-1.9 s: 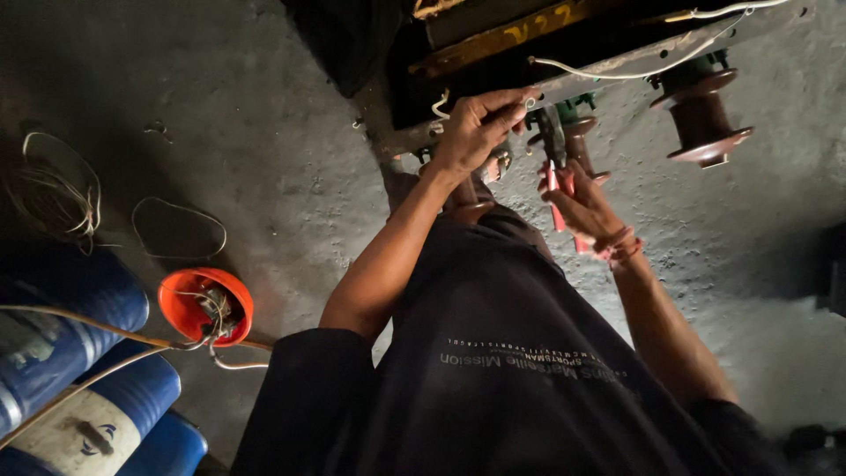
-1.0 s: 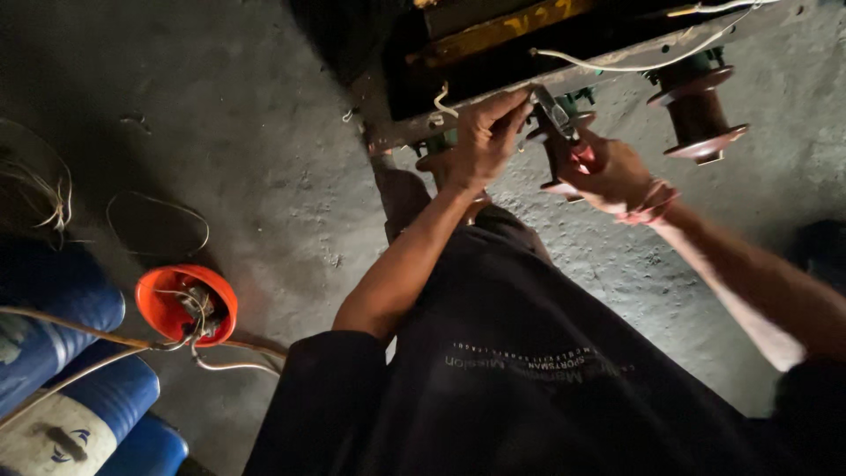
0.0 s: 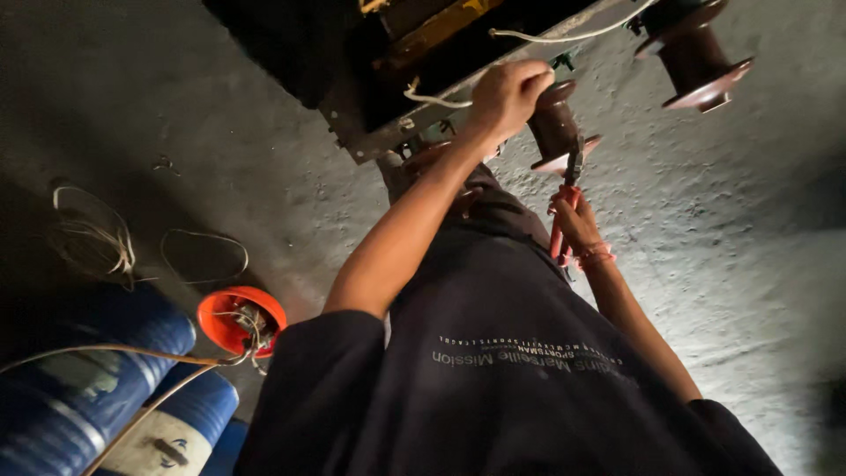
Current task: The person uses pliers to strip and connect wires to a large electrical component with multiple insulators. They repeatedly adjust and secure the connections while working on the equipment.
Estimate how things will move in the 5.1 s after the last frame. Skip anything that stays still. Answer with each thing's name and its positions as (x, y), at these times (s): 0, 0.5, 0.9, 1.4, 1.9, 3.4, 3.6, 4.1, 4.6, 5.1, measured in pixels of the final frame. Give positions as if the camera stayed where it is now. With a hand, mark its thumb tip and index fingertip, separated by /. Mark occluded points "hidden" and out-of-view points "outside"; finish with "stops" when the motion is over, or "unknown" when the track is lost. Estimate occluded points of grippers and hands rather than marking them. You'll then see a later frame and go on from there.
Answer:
red-handled pliers: (568, 198) (558, 202) (559, 180) (554, 158) (543, 104) (603, 297) (598, 286) (610, 296) (713, 367) (773, 399)
white lead wire with looped end: (443, 102) (462, 101) (470, 92) (459, 90) (449, 94) hidden outside outside hidden hidden
left hand: (549, 76)/(547, 74) (538, 70)/(526, 75) (548, 69)/(532, 69) (534, 68)/(530, 78) (519, 77)/(520, 88) (503, 41)/(500, 45) (499, 69)/(486, 47) (637, 195)/(632, 191) (642, 217)/(634, 219) outside
right hand: (558, 202)/(557, 192) (547, 207)/(546, 199) (550, 184)/(545, 175) (544, 159)/(539, 155) (553, 96)/(531, 113) (601, 284)/(583, 301) (592, 291)/(588, 310) (597, 310)/(598, 307) (703, 353)/(704, 364) (768, 392)/(763, 404)

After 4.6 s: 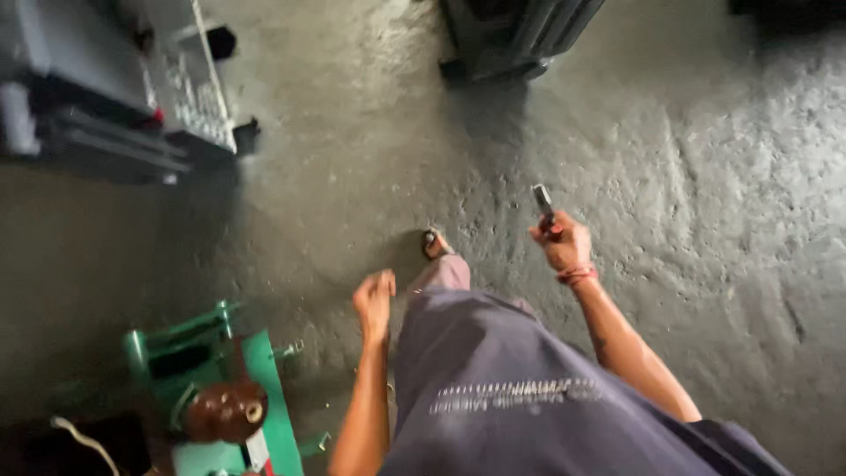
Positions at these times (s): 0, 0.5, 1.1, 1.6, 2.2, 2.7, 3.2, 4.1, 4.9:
red-handled pliers: (549, 218) (598, 161) (585, 53) (573, 61) (566, 71) (566, 51) (430, 73) (350, 218) (374, 247)
brass terminal rod with copper end: hidden hidden outside outside outside outside (432, 177) (329, 336) (320, 385)
small metal bolt with washers: hidden hidden hidden hidden hidden hidden hidden (315, 276) (321, 306)
left hand: (382, 273)/(386, 275) (448, 106)/(448, 103) (439, 147)/(438, 142) (489, 62)/(488, 54) (515, 17)/(510, 11) outside (447, 142)/(422, 122) (344, 271)/(314, 291) (340, 293)/(309, 318)
right hand: (530, 227)/(545, 225) (589, 164)/(603, 171) (585, 54)/(592, 38) (571, 62)/(574, 44) (554, 68)/(569, 71) (538, 46)/(552, 49) (404, 101)/(404, 123) (375, 221)/(357, 233) (395, 254)/(373, 262)

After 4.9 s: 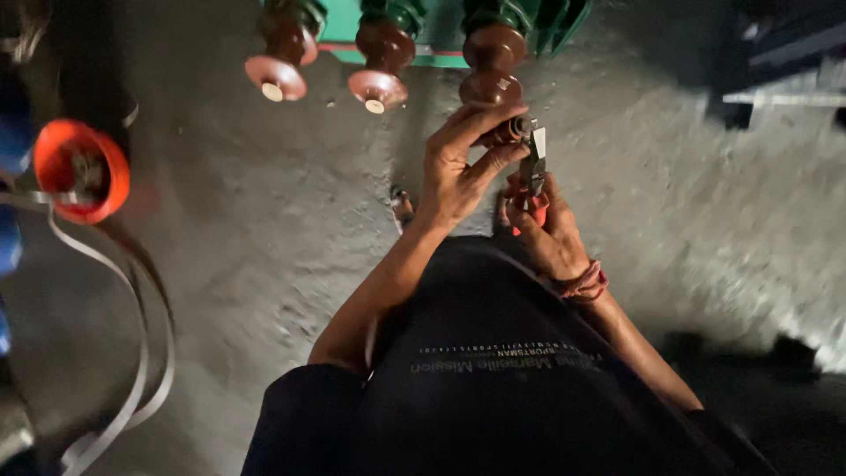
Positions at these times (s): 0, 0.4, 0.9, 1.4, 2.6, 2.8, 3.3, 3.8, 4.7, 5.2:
red-handled pliers: (531, 192) (483, 201) (471, 215) (584, 232) (490, 235) (487, 240) (477, 234) (427, 227) (520, 133) (545, 10)
brass terminal rod with copper end: (508, 132) (461, 119) (456, 116) (473, 109) (435, 208) (431, 214) (391, 222) (290, 227) (329, 58) (382, 7)
small metal bolt with washers: (524, 127) (498, 140) (500, 137) hidden hidden hidden hidden hidden hidden hidden
left hand: (525, 152)/(520, 109) (494, 162)/(500, 118) (489, 164)/(503, 114) (494, 143)/(510, 103) (470, 196)/(473, 215) (465, 211)/(469, 217) (443, 208)/(451, 225) (391, 199)/(400, 217) (362, 67)/(375, 74) (370, 77)/(380, 75)
right hand: (515, 211)/(513, 183) (461, 222)/(464, 203) (432, 248)/(444, 231) (578, 234)/(602, 214) (480, 236)/(500, 223) (474, 231)/(492, 223) (464, 235)/(481, 216) (421, 230)/(436, 203) (508, 136)/(525, 144) (513, 28)/(549, 34)

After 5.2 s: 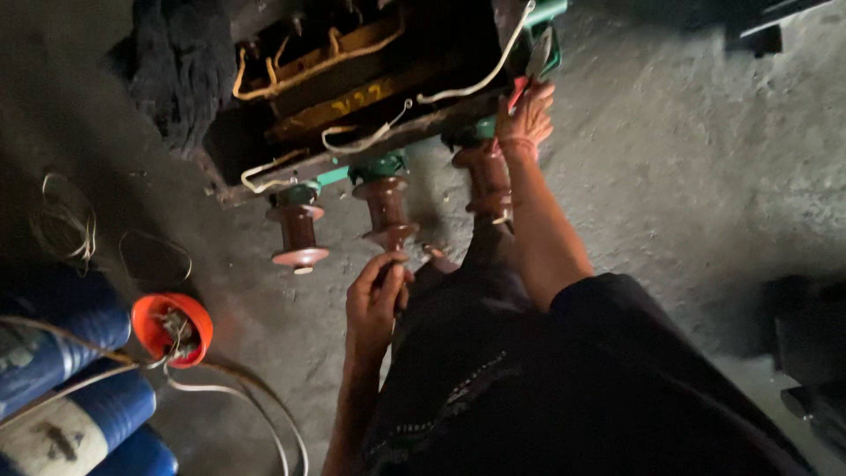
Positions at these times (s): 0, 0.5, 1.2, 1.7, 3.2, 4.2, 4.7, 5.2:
red-handled pliers: (524, 82) (484, 150) stops
brass terminal rod with copper end: (397, 284) (368, 324) (405, 318) (412, 320) (441, 316) (464, 308) (467, 310) (519, 306)
small metal bolt with washers: hidden hidden hidden hidden hidden (458, 293) (460, 286) (468, 280)
left hand: (398, 271)/(405, 261) (344, 267)/(372, 259) (381, 300)/(399, 298) (375, 287)/(389, 285) (416, 300)/(434, 292) (446, 289)/(464, 287) (447, 279)/(466, 276) (454, 276)/(470, 275)
right hand: (498, 101)/(536, 91) (417, 294)/(399, 297) (415, 340)/(415, 330) (433, 360)/(437, 334) (444, 334)/(443, 325) (466, 318)/(452, 319) (453, 315)/(462, 319) (473, 289)/(495, 306)

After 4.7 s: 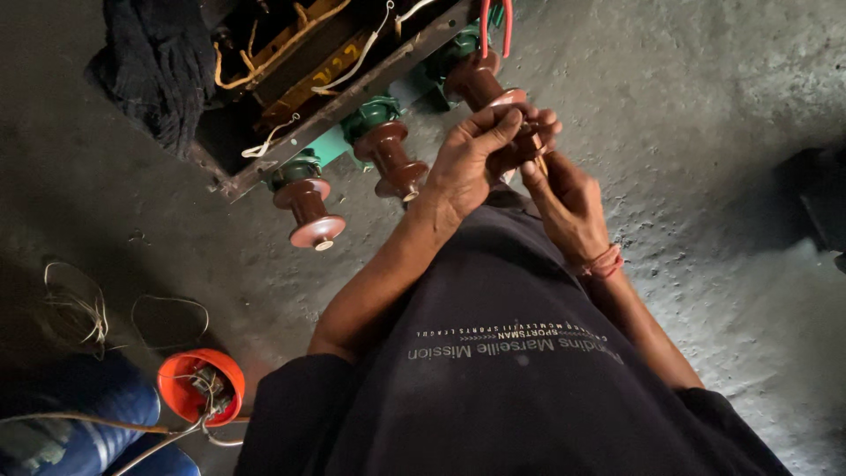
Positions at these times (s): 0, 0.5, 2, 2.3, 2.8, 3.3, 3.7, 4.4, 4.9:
brass terminal rod with copper end: (537, 156) (594, 127) (657, 48) (636, 7) outside outside outside (469, 34) (461, 37)
white lead wire with looped end: (416, 8) (416, 8) (416, 8) (416, 8) outside outside outside (423, 28) (424, 45)
small metal bolt with washers: (525, 122) (530, 118) (586, 52) (572, 26) outside outside outside (436, 4) (436, 20)
left hand: (510, 116)/(529, 110) (515, 115)/(531, 110) (575, 56)/(584, 45) (573, 17)/(582, 9) outside outside outside (426, 15)/(434, 9) (424, 18)/(432, 9)
right hand: (522, 173)/(531, 181) (537, 134)/(568, 137) (586, 61)/(625, 54) (578, 40)/outside outside outside outside (435, 36)/(442, 47) (427, 38)/(435, 28)

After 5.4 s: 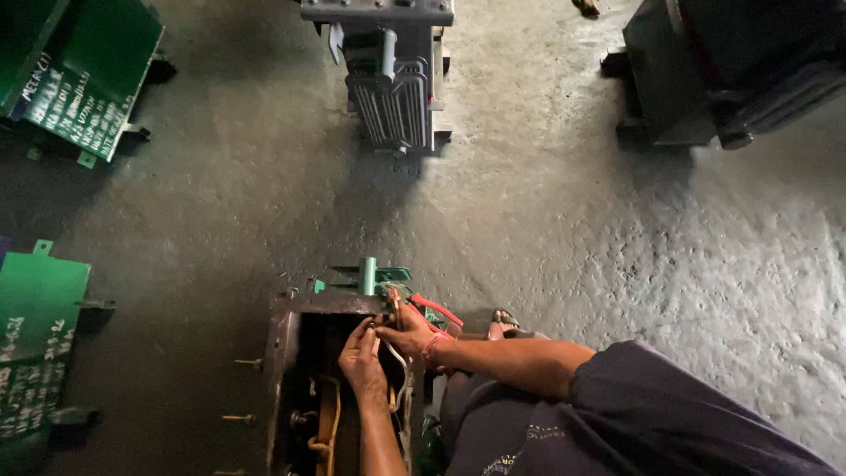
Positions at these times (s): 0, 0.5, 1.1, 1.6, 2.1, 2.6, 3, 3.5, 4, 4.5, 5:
brass terminal rod with copper end: (395, 305) (401, 304) (415, 313) (415, 317) (416, 316) (410, 280) stops
white lead wire with looped end: (402, 362) (399, 367) hidden hidden (364, 410) (357, 386) (351, 366) (350, 360) (344, 355) stops
left hand: (368, 328)/(368, 318) (373, 326)/(371, 319) (376, 319)/(372, 308) (391, 311)/(391, 301) (390, 310)/(391, 300) (377, 283)/(378, 276) (379, 278)/(377, 266) (381, 279)/(379, 267) (380, 275)/(378, 264) (382, 277)/(380, 265) (386, 282)/(388, 264)
right hand: (380, 329)/(381, 306) (389, 328)/(402, 295) (411, 320)/(418, 317) (413, 323)/(417, 314) (416, 332)/(414, 320) (421, 293)/(420, 289) (411, 290)/(412, 286) stops

